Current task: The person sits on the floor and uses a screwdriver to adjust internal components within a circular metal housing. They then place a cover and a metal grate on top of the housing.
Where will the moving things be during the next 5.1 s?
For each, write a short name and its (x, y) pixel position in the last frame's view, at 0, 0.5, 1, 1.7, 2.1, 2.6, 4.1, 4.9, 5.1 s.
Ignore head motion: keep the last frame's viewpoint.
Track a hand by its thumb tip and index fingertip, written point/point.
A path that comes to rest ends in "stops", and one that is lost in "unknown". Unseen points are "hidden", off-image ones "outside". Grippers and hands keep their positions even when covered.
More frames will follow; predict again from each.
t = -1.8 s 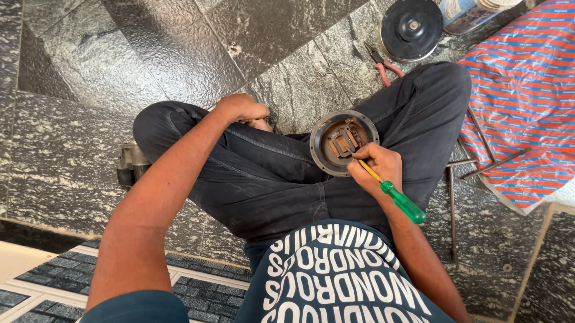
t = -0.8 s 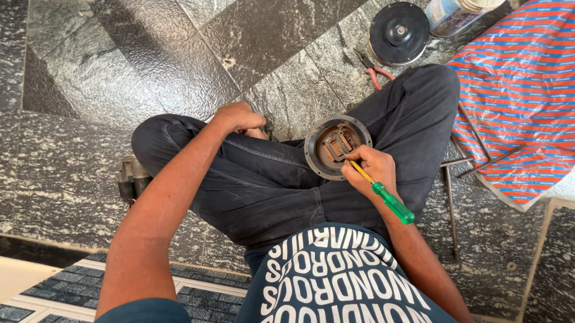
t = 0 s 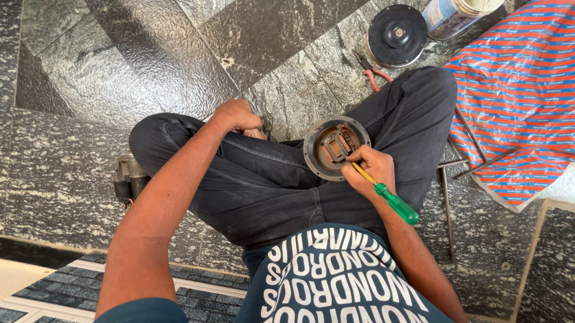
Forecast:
left hand: (251, 125)/(244, 124) (253, 122)/(245, 122) (256, 121)/(246, 121) (252, 120)/(245, 118) (256, 124)/(246, 123) (253, 119)/(245, 118) (313, 128)/(315, 123) (329, 148)/(328, 136) (328, 147)/(325, 138)
right hand: (346, 162)/(349, 158) (346, 163)/(349, 159) (347, 160)/(349, 155) (347, 156)/(347, 149) (341, 156)/(341, 146) (341, 157)/(341, 148) (344, 161)/(342, 151) (353, 154)/(354, 146) (352, 152)/(355, 145)

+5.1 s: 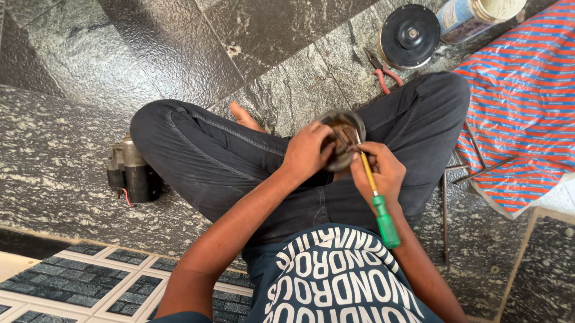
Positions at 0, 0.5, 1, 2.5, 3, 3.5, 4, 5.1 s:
green-handled screwdriver: (377, 197) (398, 194) (390, 194) (391, 183) (380, 185) (380, 184) (382, 186) (378, 189)
left hand: (330, 145)/(329, 135) (334, 137)/(324, 111) (347, 154)/(334, 119) stops
right hand: (357, 152)/(361, 146) (361, 159)/(364, 158) (360, 160)/(366, 158) (359, 151)/(360, 147) stops

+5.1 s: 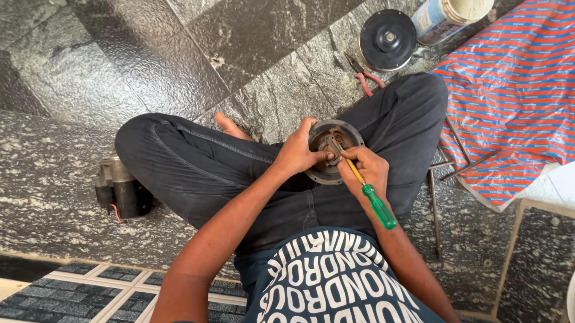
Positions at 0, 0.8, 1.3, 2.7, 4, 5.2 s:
left hand: (333, 155)/(318, 124) (332, 156)/(317, 124) (333, 156)/(317, 123) (335, 154)/(318, 124) (329, 147)/(319, 124) (319, 140)/(318, 123)

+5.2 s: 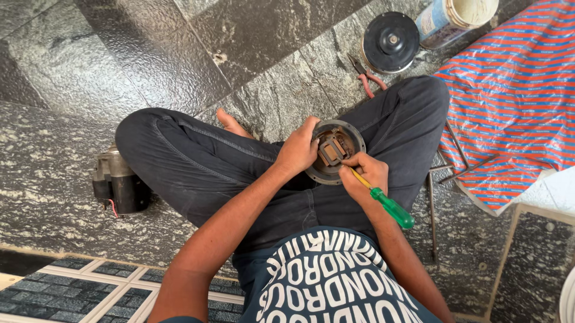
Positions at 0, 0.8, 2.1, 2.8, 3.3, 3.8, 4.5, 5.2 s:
green-handled screwdriver: (375, 192) (370, 198) (431, 206) (436, 175) (433, 159) stops
round metal housing: (334, 152) (335, 151) (334, 152) (329, 151) (333, 137) (326, 106) (326, 106) (329, 110)
black round cover: (391, 41) (391, 41) (391, 41) (391, 41) (391, 41) (390, 41) (389, 41) (391, 73)
left hand: (319, 140)/(319, 124) (319, 140)/(319, 123) (316, 146)/(314, 130) (303, 137)/(311, 135) (316, 124)/(322, 122) (292, 86)/(312, 85) (290, 90)/(307, 88) (292, 99)/(307, 96)
right hand: (343, 163)/(343, 160) (342, 169)/(342, 166) (402, 162)/(396, 160) (426, 184)/(428, 193) (418, 188)/(430, 196) (366, 56)/(403, 28) (362, 49)/(411, 23) (399, 87)/(411, 51)

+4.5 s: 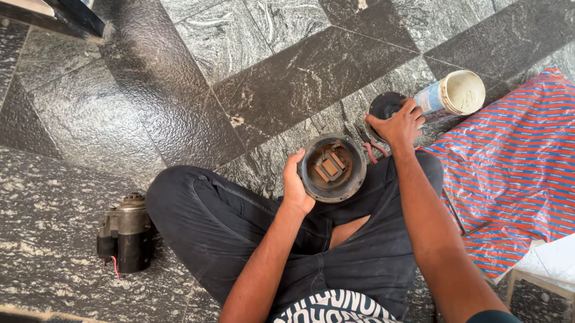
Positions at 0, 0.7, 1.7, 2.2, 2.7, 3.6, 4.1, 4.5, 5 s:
round metal housing: (332, 168) (334, 170) (325, 169) (338, 172) (351, 191) (339, 190) (341, 190) (342, 188) (347, 188)
black round cover: (390, 114) (403, 165) (344, 171) (395, 176) (430, 182) (422, 184) (421, 183) (421, 182) (428, 182)
left hand: (299, 152)/(315, 149) (299, 158)/(313, 156) (301, 161)/(321, 152) (310, 159)/(323, 154) (326, 167)/(335, 168) (327, 175)/(328, 170) (331, 172)/(330, 166) (324, 173)/(326, 163) (328, 182)/(332, 161)
right hand: (364, 115)/(407, 97) (407, 172)/(413, 133) (309, 185)/(356, 145) (412, 186)/(407, 146) (486, 191)/(441, 155) (473, 194)/(415, 149) (474, 195)/(419, 155) (473, 196)/(419, 150) (482, 193)/(438, 155)

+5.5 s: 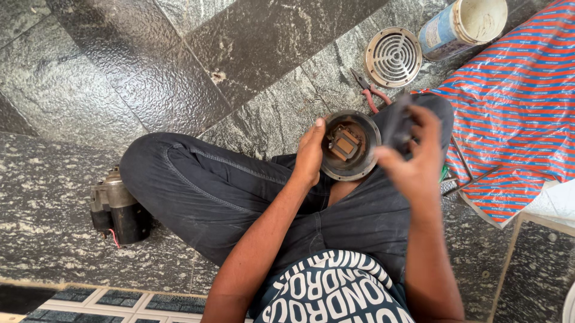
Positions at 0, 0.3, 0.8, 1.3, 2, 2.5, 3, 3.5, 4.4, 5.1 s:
round metal housing: (347, 145) (333, 149) (333, 151) hidden hidden hidden hidden hidden hidden (323, 145)
black round cover: (397, 127) (359, 144) (355, 146) (354, 147) (353, 146) (351, 147) (350, 148) (349, 149) (349, 146) (342, 142)
round metal grate: (394, 57) (394, 57) (394, 57) (394, 57) (394, 57) (394, 57) (394, 57) (394, 57) (393, 53) (356, 140)
left hand: (318, 121)/(333, 118) (326, 123)/(345, 122) (309, 118)/(345, 123) (315, 122)/(343, 125) (308, 120)/(341, 122) (304, 117)/(341, 119) (304, 118)/(340, 121) (305, 118)/(337, 120) (299, 114)/(331, 122) (294, 114)/(335, 117)
right hand: (375, 151)/(415, 111) (329, 164)/(369, 121) (325, 162)/(366, 124) (323, 162)/(364, 125) (330, 160)/(363, 129) (335, 157)/(365, 132) (333, 157)/(363, 133) (374, 58)/(417, 35) (360, 57)/(418, 34) (330, 175)/(370, 120)

